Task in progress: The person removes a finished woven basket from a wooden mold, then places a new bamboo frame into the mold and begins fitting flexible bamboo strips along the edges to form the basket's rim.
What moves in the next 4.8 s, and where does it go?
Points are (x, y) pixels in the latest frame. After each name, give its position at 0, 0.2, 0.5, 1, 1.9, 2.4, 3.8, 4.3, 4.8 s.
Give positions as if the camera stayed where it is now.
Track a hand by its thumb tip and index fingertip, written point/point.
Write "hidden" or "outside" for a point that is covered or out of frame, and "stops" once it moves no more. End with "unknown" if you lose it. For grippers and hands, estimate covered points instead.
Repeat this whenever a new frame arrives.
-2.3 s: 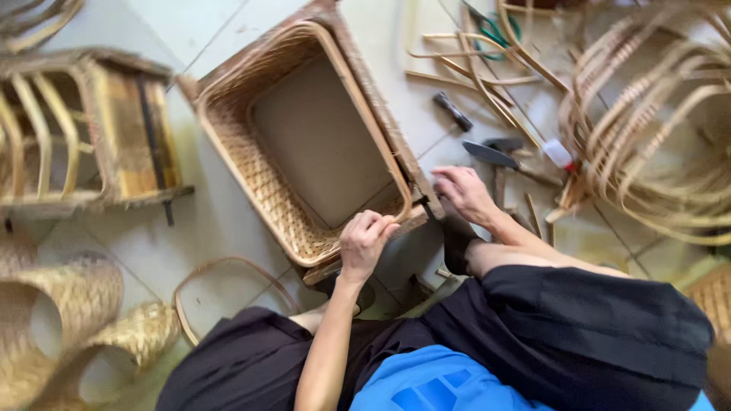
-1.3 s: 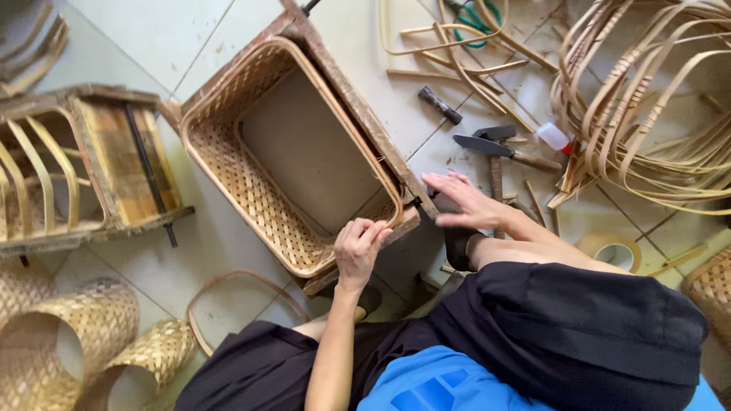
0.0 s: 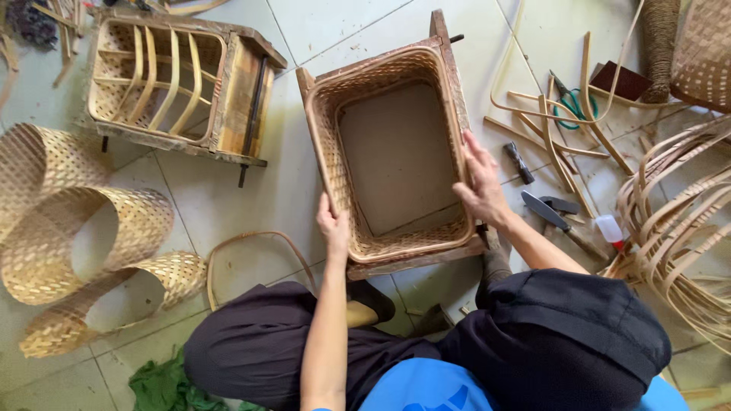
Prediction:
rectangular woven bamboo basket: (391, 154) (387, 154) (389, 154) (382, 153) (383, 156) (373, 152) (348, 209) (422, 156) (400, 176)
left hand: (342, 210)/(336, 192) (339, 211)/(328, 187) (343, 215)/(330, 193) (339, 222)/(328, 199) (342, 226)/(326, 204) (335, 222)/(329, 202) (133, 263)/(147, 220) (265, 233)/(255, 201) (258, 241)/(249, 213)
right hand: (457, 187)/(457, 142) (455, 187)/(453, 140) (460, 190)/(456, 148) (459, 191)/(456, 148) (464, 194)/(457, 153) (457, 192)/(451, 148) (476, 267)/(421, 237) (509, 276)/(445, 282) (496, 261)/(432, 256)

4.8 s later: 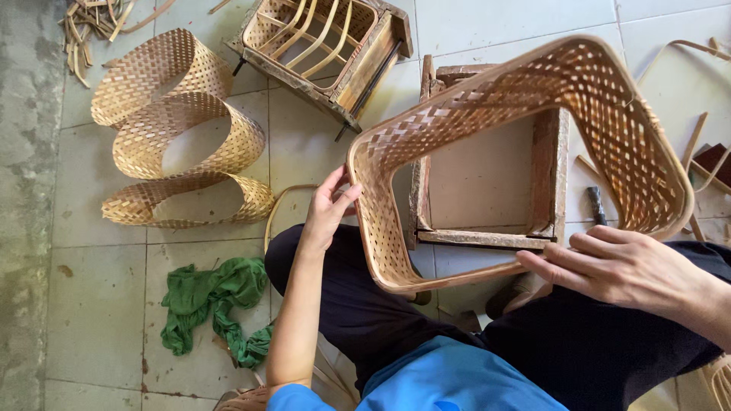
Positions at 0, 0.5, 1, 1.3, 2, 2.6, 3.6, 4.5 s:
rectangular woven bamboo basket: (520, 166) (526, 127) (487, 60) (490, 83) (514, 77) (552, 36) outside hidden
left hand: (356, 187)/(353, 164) (364, 153)/(360, 131) (401, 150)/(393, 126) (410, 153)/(405, 131) (429, 153)/(416, 122) (453, 135)/(439, 95) (433, 187)/(440, 160) (357, 196)/(368, 191)
right hand: (577, 276)/(518, 248) (601, 205)/(577, 196) (580, 115)/(579, 95) (578, 122)/(575, 102) (607, 122)/(605, 97) (690, 205)/(730, 145) outside (643, 403)/(682, 405)

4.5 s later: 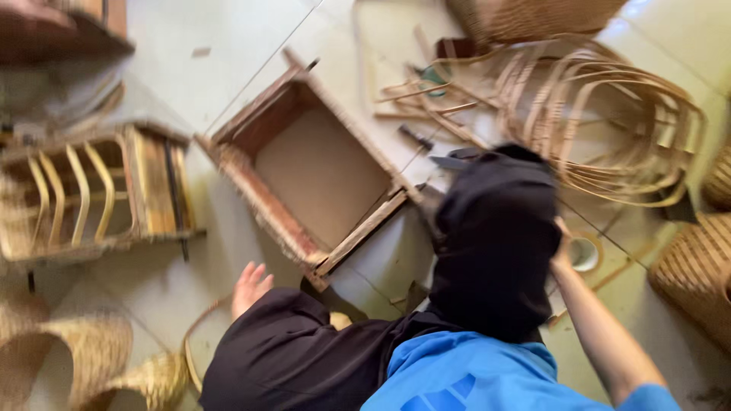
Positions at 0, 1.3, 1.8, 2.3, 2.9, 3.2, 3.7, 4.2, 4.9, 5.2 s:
worn reddish wooden mold: (311, 171) (306, 170) (310, 175) (325, 183) (328, 183) (325, 183) (331, 192) stops
left hand: (243, 274)/(252, 260) (341, 279)/(333, 279) (347, 298)/(338, 308) (251, 212)/(246, 217) (235, 152)/(237, 163) (239, 156)/(239, 160) (236, 154)/(238, 159) (235, 159)/(232, 165) stops
right hand: (533, 220)/(549, 200) (413, 211)/(405, 168) (424, 219)/(414, 189) (359, 139)/(345, 135) (283, 143)/(264, 133) (291, 115)/(275, 97) (339, 79)/(330, 85) (339, 73)/(327, 79) (336, 73)/(325, 79) (335, 79)/(327, 83)

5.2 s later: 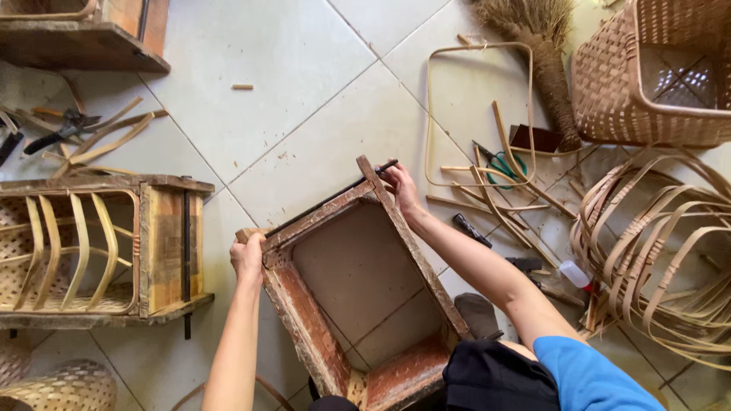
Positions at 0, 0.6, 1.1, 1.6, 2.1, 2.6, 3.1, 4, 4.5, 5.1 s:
worn reddish wooden mold: (361, 297) (365, 296) (366, 295) (366, 294) (368, 293) (366, 292) (366, 293) (369, 290) (344, 245) (339, 242)
left hand: (261, 231)/(257, 232) (261, 232)/(258, 232) (262, 231)/(257, 232) (262, 231)/(256, 232) (263, 230)/(258, 231) (268, 229)/(271, 235) (269, 230)/(275, 234) (324, 320)/(287, 317) (294, 279)/(280, 265) (329, 370)/(326, 361)
right hand: (392, 157)/(381, 156) (395, 157)/(379, 157) (393, 156)/(381, 154) (393, 158)/(389, 151) (392, 157)/(386, 154) (368, 156)/(371, 159) (364, 159)/(367, 153) (432, 297)/(432, 249) (414, 251)/(411, 213) (484, 293)/(467, 285)

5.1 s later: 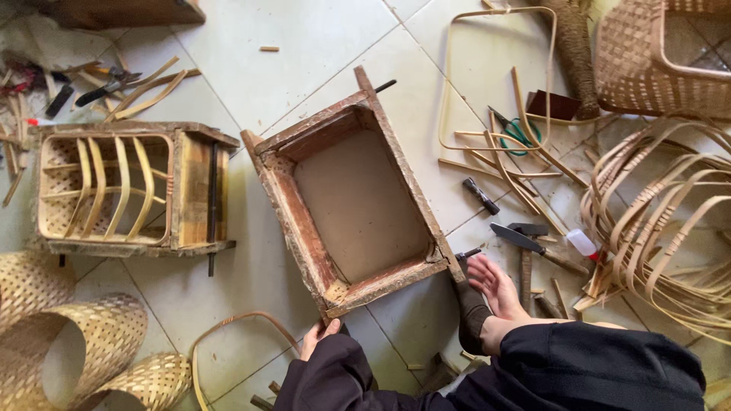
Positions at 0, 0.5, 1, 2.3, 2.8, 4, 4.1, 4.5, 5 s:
left hand: (335, 321)/(334, 314) (330, 311)/(323, 311) (330, 313)/(325, 303) (337, 322)/(327, 307) (340, 319)/(329, 308) (343, 317)/(332, 303) (343, 317)/(331, 303) (342, 317)/(326, 300) (342, 317)/(325, 301)

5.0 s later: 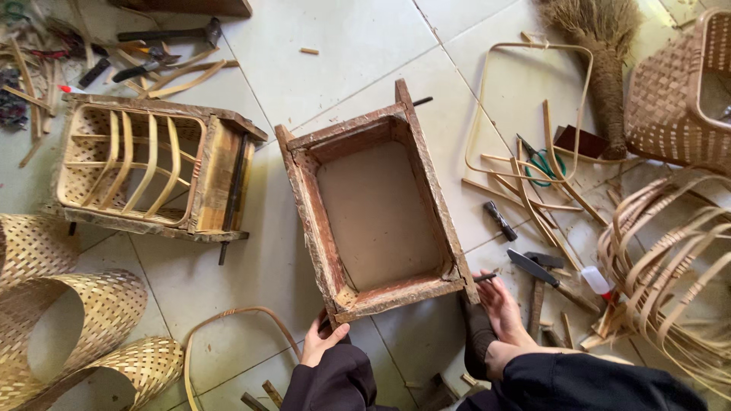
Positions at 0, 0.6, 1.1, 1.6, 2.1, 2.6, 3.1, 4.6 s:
left hand: (344, 326)/(327, 308) (345, 326)/(331, 310) (343, 328)/(331, 312) (342, 329)/(339, 323) (340, 336)/(336, 334) (341, 335)/(338, 332) (339, 333)/(337, 334) (344, 326)/(343, 322)
right hand: (495, 281)/(480, 277) (494, 278)/(479, 276) (471, 282)/(468, 272) (469, 281)/(465, 272) (470, 284)/(467, 278) (467, 277)/(467, 274) (501, 238)/(492, 226) (483, 287)/(461, 270)

